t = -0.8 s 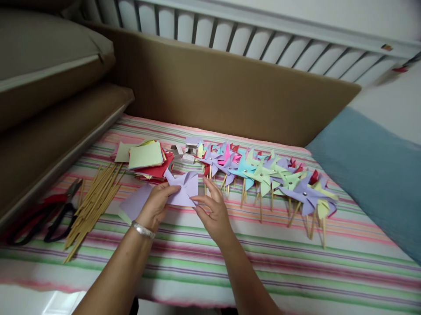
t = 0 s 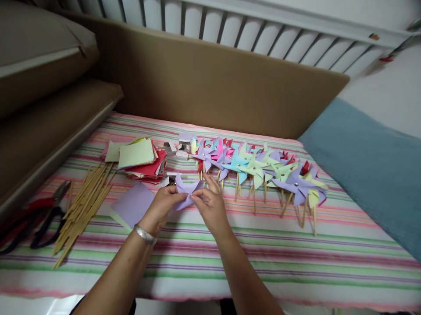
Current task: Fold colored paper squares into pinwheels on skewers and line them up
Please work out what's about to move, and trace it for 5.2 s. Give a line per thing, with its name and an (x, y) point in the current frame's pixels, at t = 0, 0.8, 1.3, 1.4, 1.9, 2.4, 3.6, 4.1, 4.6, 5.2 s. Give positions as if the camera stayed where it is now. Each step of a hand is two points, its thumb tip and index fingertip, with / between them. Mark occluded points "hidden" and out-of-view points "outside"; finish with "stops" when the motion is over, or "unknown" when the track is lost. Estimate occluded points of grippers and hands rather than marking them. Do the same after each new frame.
purple paper pinwheel: (188, 192) (190, 196) (197, 208) (198, 205) (194, 194) (172, 183) (186, 191) (187, 191) (183, 187) (194, 195)
right hand: (193, 196)/(192, 197) (197, 195)/(200, 179) (199, 208)/(193, 187) (199, 203)/(197, 186) (195, 192)/(200, 184) (194, 193)/(193, 184) (194, 193)/(192, 195) (194, 193)/(193, 195) (204, 185)/(207, 180) (194, 195)/(195, 196)

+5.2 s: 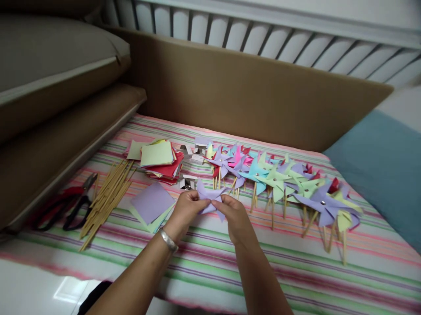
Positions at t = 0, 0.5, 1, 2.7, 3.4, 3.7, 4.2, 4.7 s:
purple paper pinwheel: (211, 199) (146, 158) (151, 165) hidden (202, 184) (206, 187) stops
left hand: (213, 200)/(212, 200) (152, 163)/(150, 160) (149, 164)/(150, 161) unknown
right hand: (211, 200)/(212, 201) (203, 192)/(199, 190) (183, 181)/(182, 181) (230, 226)/(225, 223) (216, 195)/(213, 196) stops

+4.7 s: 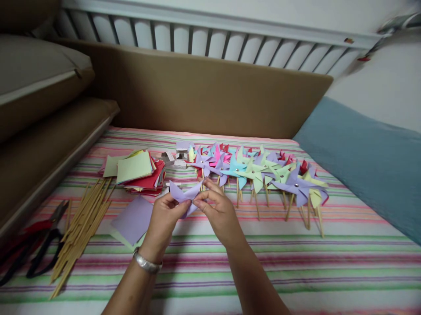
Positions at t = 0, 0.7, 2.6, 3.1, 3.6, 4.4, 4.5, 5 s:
purple paper pinwheel: (187, 197) (189, 202) (165, 228) (115, 231) (121, 235) (203, 218) stops
wooden skewer: hidden hidden hidden hidden (102, 188) (202, 199) (200, 202) (197, 206)
left hand: (192, 200)/(192, 193) (194, 202)/(193, 195) (158, 232)/(165, 218) (103, 237)/(126, 221) (115, 238)/(125, 226) (196, 216)/(196, 217) (194, 217)/(196, 216) (193, 215)/(196, 213)

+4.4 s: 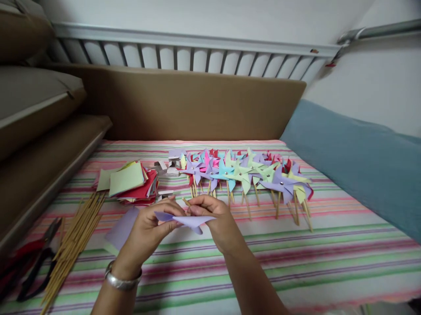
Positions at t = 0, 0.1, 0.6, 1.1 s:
wooden skewer: (188, 204) (186, 207) (183, 211) (185, 212)
right hand: (189, 207)/(189, 204) (187, 209)/(188, 206) (184, 213)/(187, 210) (186, 216)/(185, 211)

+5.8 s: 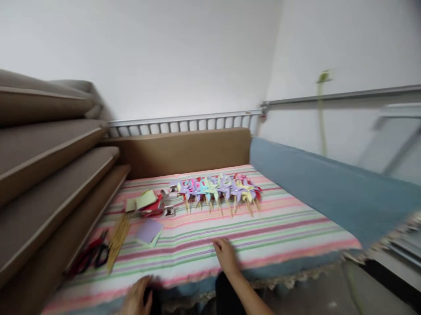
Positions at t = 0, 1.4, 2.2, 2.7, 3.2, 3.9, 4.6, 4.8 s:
purple paper square: (149, 231) (152, 227) (173, 235) (180, 234) (178, 237) (179, 238) (177, 237) (184, 225)
left hand: (150, 290)/(154, 278) (154, 237)/(154, 233) (164, 241)/(166, 239) (169, 237)/(172, 236) (173, 241)/(174, 241) (180, 240)/(178, 234) (177, 239)/(174, 236) (172, 237)/(170, 238)
right hand: (217, 242)/(212, 240) (180, 226)/(177, 227) (183, 228)/(178, 234) (185, 232)/(186, 236) (184, 232)/(186, 238) (185, 231)/(185, 237) (185, 233)/(185, 237) (189, 228)/(188, 230)

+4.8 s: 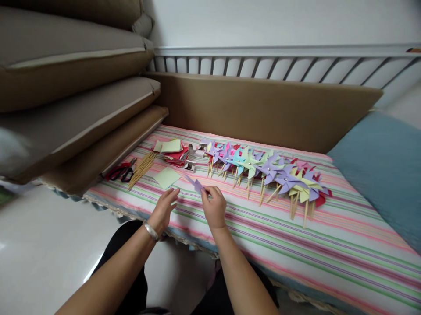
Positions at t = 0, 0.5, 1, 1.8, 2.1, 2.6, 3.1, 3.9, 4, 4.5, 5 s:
purple paper square: (196, 185) (180, 186) (181, 185) (190, 188) (189, 188) (191, 196) (195, 199) (177, 190) (177, 190) (178, 190) (188, 194)
left hand: (181, 190)/(179, 189) (177, 188)/(178, 186) (179, 188)/(179, 185) (190, 191)/(188, 192) (193, 194)/(189, 190) (191, 198)/(188, 192) (195, 200)/(194, 196) (177, 190)/(174, 190) (176, 190)/(174, 190) (177, 191)/(175, 191) (188, 200)/(186, 199)
right hand: (202, 190)/(200, 191) (186, 201)/(180, 197) (186, 200)/(182, 201) (193, 193)/(193, 195) (192, 194)/(191, 195) (196, 195)/(197, 189) (197, 197)/(198, 189) (192, 208)/(186, 191) (191, 207)/(188, 187) (187, 205)/(182, 204) (190, 200)/(188, 202)

